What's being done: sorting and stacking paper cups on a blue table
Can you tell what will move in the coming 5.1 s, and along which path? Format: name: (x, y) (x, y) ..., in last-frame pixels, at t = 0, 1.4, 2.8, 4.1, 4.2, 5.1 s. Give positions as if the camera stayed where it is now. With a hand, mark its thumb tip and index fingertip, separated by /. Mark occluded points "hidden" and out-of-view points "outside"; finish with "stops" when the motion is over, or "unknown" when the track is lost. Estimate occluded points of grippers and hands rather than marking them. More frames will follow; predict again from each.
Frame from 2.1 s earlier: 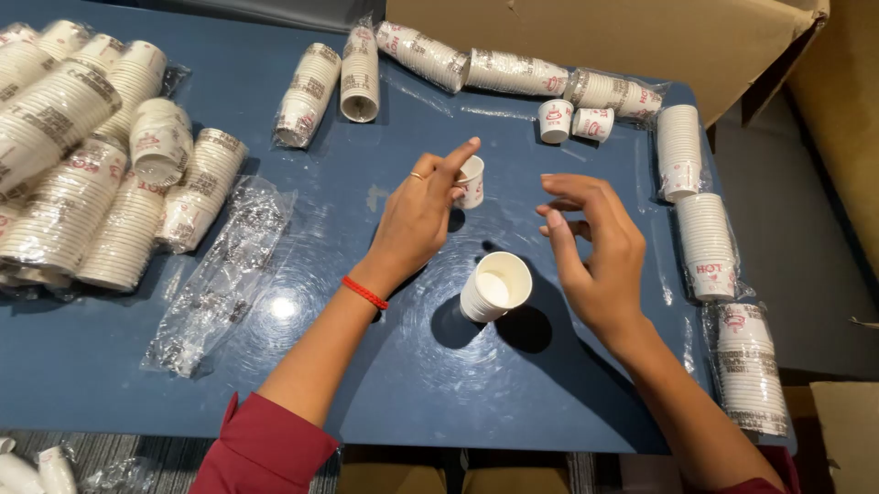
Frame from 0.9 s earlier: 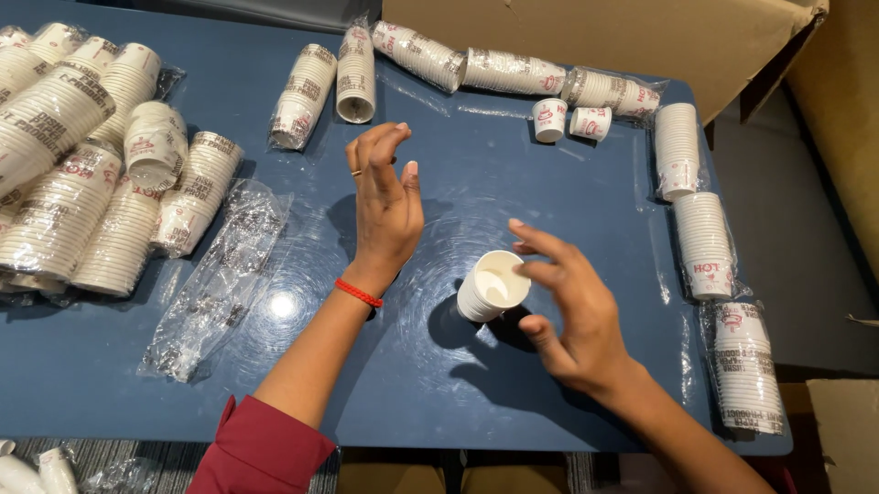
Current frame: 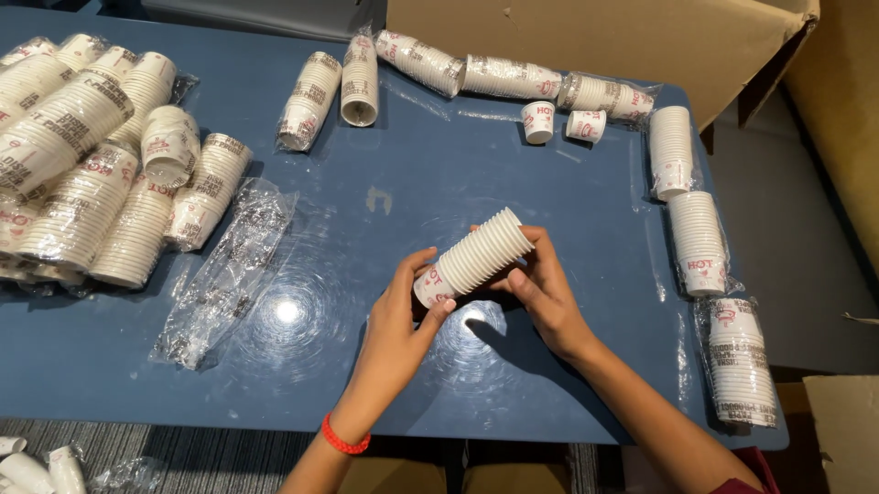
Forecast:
tall stack of paper cups: (475, 257) (469, 279) (469, 279) (468, 336) (474, 330) (502, 310)
clear plastic sleeve: (228, 272) (228, 272) (228, 272) (228, 272) (228, 272) (403, 317)
white paper cup with red print: (538, 122) (416, 166) (439, 197) (446, 284) (454, 278) hidden
white paper cup with red print: (585, 126) (452, 165) (457, 195) hidden hidden hidden
left hand: (456, 302)/(435, 253) (429, 175)/(415, 146) (450, 198)/(459, 161) (424, 297)/(449, 270) (414, 298)/(437, 257) (421, 299)/(403, 260)
right hand: (509, 274)/(504, 232) (447, 171)/(437, 159) (470, 221)/(467, 208) (482, 379)/(442, 310) (479, 380)/(446, 312) (509, 365)/(490, 287)

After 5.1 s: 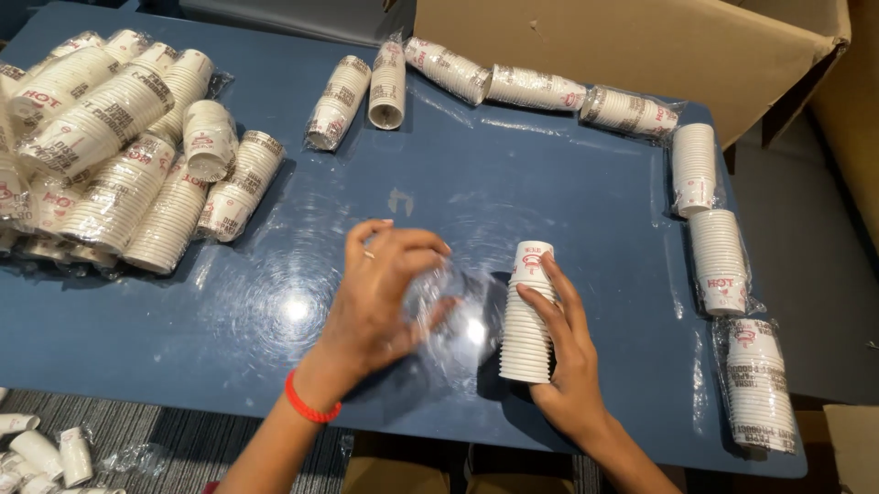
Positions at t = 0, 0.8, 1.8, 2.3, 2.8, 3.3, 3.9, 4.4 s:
tall stack of paper cups: (529, 313) (630, 357) (511, 370) (498, 319) (464, 326) (449, 272) (450, 248) (443, 251)
clear plastic sleeve: (437, 313) (437, 294) (419, 257) (454, 244) (438, 243) (444, 262) (449, 256) (440, 255)
left hand: (454, 297)/(441, 257) (464, 295)/(474, 283) (515, 337)/(510, 334) (490, 370)/(478, 302) (419, 271)/(460, 241) (440, 278)/(471, 267) (457, 278)/(483, 266) (455, 277)/(473, 261)
right hand: (534, 368)/(518, 289) (655, 357)/(590, 278) (513, 396)/(518, 302) (507, 345)/(518, 293) (465, 365)/(503, 351) (468, 332)/(471, 313) (453, 358)/(465, 295) (481, 356)/(478, 333)

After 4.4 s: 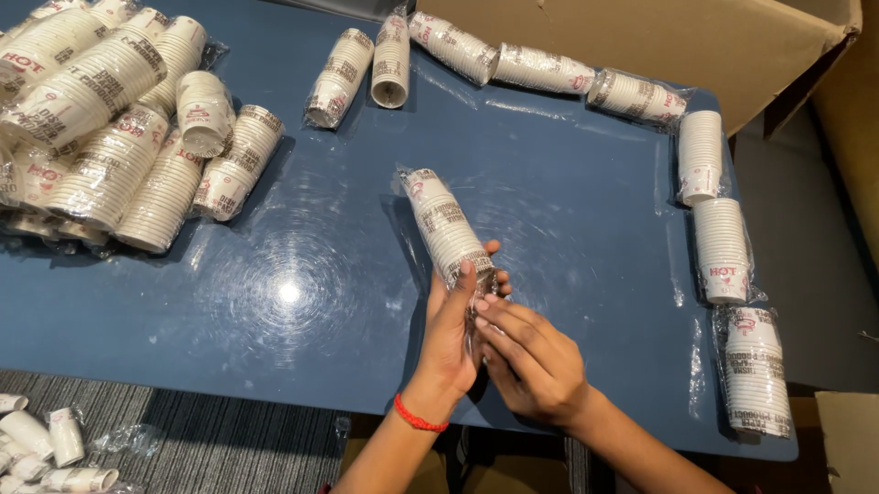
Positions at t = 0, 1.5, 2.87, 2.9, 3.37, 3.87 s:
tall stack of paper cups: (448, 231) (495, 265) (507, 265) (506, 264) (199, 114) (50, 33)
clear plastic sleeve: (448, 233) (495, 265) (505, 266) (503, 266) (199, 114) (50, 33)
left hand: (460, 258)/(477, 243) (519, 278)/(501, 255) (528, 313)/(477, 202) (524, 315)/(475, 200) (222, 170)/(165, 86) (131, 140)/(8, 49)
right hand: (485, 338)/(483, 315) (508, 283)/(512, 266) (512, 290)/(543, 270) (513, 291)/(547, 271) (527, 263)/(579, 220) (516, 263)/(543, 221)

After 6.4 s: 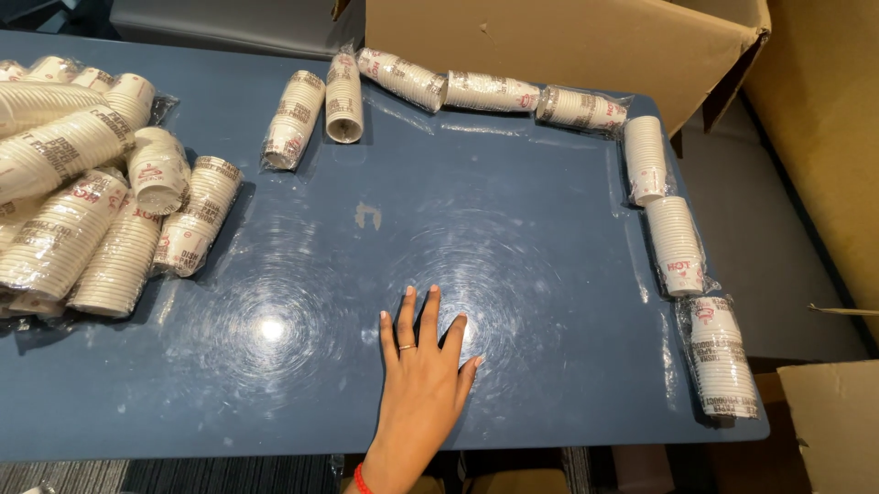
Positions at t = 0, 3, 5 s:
left hand: (477, 358)/(458, 318) (475, 362)/(458, 323) (565, 422)/(578, 370)
right hand: (796, 442)/(791, 402) (824, 273)/(799, 237) (768, 248)/(753, 207)

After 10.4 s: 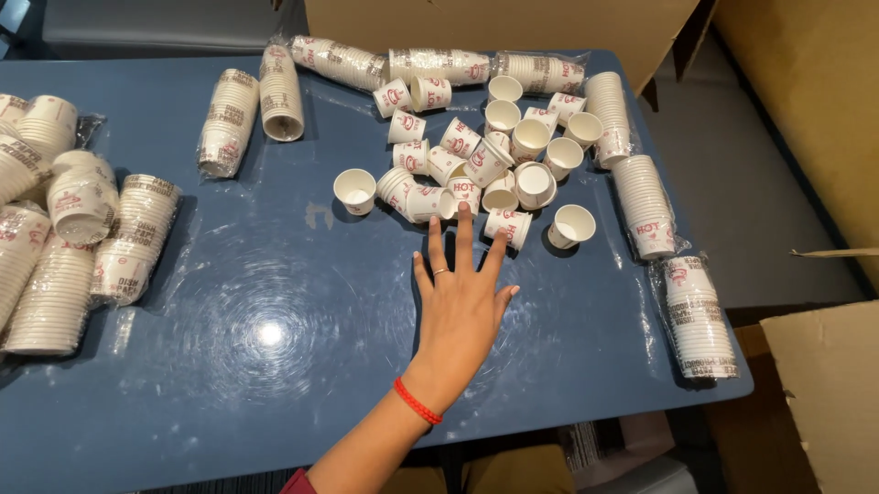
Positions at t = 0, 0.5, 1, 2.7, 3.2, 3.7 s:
white paper cup with red print: (433, 204) (436, 223) (438, 225) (427, 259) (416, 237) (416, 237)

